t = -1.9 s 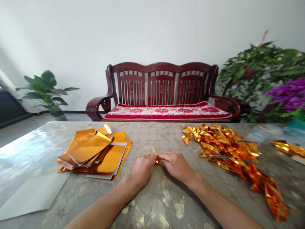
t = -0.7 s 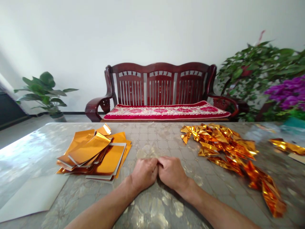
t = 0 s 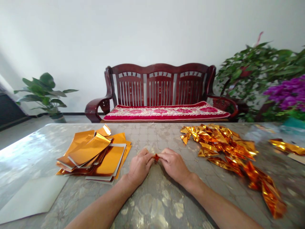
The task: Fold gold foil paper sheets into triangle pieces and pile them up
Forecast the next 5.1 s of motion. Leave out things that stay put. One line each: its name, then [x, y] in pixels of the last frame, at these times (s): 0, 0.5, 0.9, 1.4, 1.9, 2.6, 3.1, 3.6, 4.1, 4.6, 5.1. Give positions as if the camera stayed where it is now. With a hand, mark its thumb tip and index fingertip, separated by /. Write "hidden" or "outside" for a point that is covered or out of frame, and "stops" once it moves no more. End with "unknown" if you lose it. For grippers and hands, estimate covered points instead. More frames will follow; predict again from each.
folded gold foil piece: [156, 158] [157, 158] [155, 156] [155, 157] [156, 156] [157, 154] [157, 153] [157, 155] [172, 134] [233, 129] hidden
left hand: [153, 158]/[155, 161] [154, 159]/[155, 165] [153, 156]/[156, 157] [151, 157]/[157, 158] [149, 155]/[153, 158] [149, 156]/[154, 155] [149, 155]/[155, 154] [149, 155]/[153, 158] [147, 152]/[148, 143] [149, 155]/[154, 153] [145, 153]/[152, 150]
right hand: [161, 157]/[157, 160] [161, 159]/[157, 163] [161, 158]/[155, 154] [162, 156]/[157, 158] [162, 158]/[157, 158] [163, 156]/[161, 157] [164, 155]/[161, 155] [164, 156]/[162, 158] [180, 138]/[176, 136] [237, 130]/[237, 126] [175, 147]/[170, 146]

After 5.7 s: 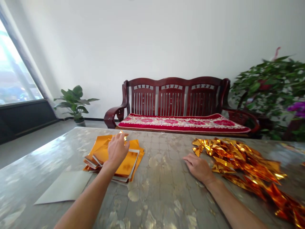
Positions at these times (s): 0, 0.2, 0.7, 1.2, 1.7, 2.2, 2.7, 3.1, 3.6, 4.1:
gold foil sheet with white back: [103, 153] [115, 146] [114, 148] [115, 149] [115, 149] [115, 148] [115, 148] [116, 148] [117, 149] [141, 161]
left hand: [127, 141]/[128, 135] [121, 148]/[115, 140] [117, 154]/[112, 151] [115, 155]/[114, 156] [116, 156]/[115, 156] [115, 157]/[115, 156] [115, 157]/[114, 156] [114, 155]/[113, 158] [114, 154]/[114, 157] [139, 166]/[142, 170]

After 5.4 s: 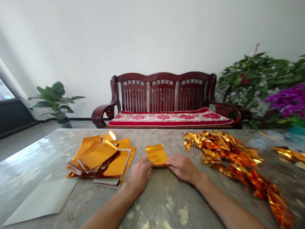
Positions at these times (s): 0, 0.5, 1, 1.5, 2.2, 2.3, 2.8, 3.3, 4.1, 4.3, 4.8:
gold foil sheet with white back: [157, 155] [157, 157] [157, 158] [160, 159] [160, 159] [160, 158] [160, 156] [160, 157] [164, 158] stops
left hand: [151, 165]/[154, 168] [153, 169]/[154, 172] [151, 171]/[154, 174] [153, 177]/[155, 173] [156, 171]/[154, 175] [158, 173]/[156, 174] [155, 166]/[154, 171] [152, 167]/[154, 169] [159, 169]/[157, 172] [158, 167]/[157, 172] [157, 165]/[157, 169]
right hand: [168, 165]/[167, 166] [169, 166]/[168, 168] [171, 166]/[169, 169] [172, 166]/[171, 169] [171, 168]/[170, 171] [171, 167]/[171, 170] stops

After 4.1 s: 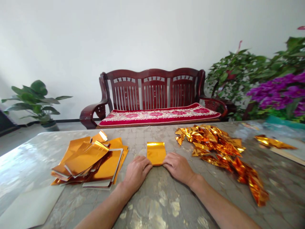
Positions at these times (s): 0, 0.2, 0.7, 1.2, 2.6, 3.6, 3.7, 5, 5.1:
left hand: [152, 165]/[150, 168] [151, 164]/[150, 168] [150, 162]/[150, 166] [151, 160]/[147, 165] [151, 158]/[148, 162] [144, 150]/[142, 139] [146, 152]/[144, 140] [151, 162]/[157, 160] [154, 162]/[158, 163]
right hand: [164, 163]/[163, 165] [164, 162]/[165, 165] [165, 160]/[164, 163] [165, 159]/[165, 162] [167, 157]/[167, 160] [166, 158]/[162, 154] [166, 156]/[165, 147] [171, 161]/[162, 158] [170, 160]/[162, 158]

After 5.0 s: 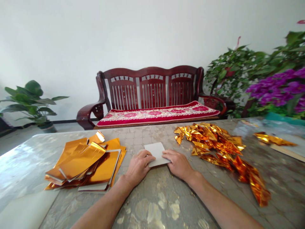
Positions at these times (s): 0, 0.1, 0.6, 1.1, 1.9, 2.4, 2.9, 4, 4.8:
left hand: [149, 162]/[156, 160] [153, 163]/[157, 163] [152, 159]/[153, 161] [151, 158]/[148, 164] [150, 157]/[147, 163] [150, 156]/[147, 162] [150, 158]/[147, 162] [152, 160]/[158, 160] [150, 170]/[152, 169]
right hand: [170, 161]/[161, 158] [169, 160]/[161, 158] [165, 157]/[164, 160] [164, 156]/[164, 159] [165, 156]/[166, 159] [165, 156]/[166, 159] [165, 156]/[166, 159] [164, 156]/[164, 156] [167, 161]/[164, 164]

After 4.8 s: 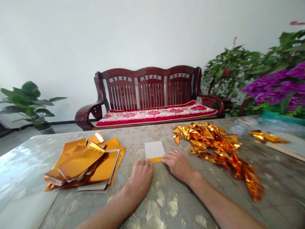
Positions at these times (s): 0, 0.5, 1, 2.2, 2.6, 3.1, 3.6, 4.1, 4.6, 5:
left hand: [149, 169]/[151, 168] [147, 170]/[149, 169] [151, 168]/[152, 169] [156, 165]/[161, 155] [154, 161]/[155, 163] [151, 160]/[152, 163] [150, 158]/[151, 160] [150, 159]/[151, 160] [150, 160]/[151, 158] [155, 168]/[159, 165]
right hand: [165, 160]/[162, 163] [170, 158]/[167, 161] [170, 154]/[167, 153] [165, 153]/[162, 150] [161, 160]/[161, 161] [162, 157]/[163, 160] [162, 158]/[162, 160] [162, 158]/[162, 160] [162, 158]/[163, 158] [163, 157]/[163, 155]

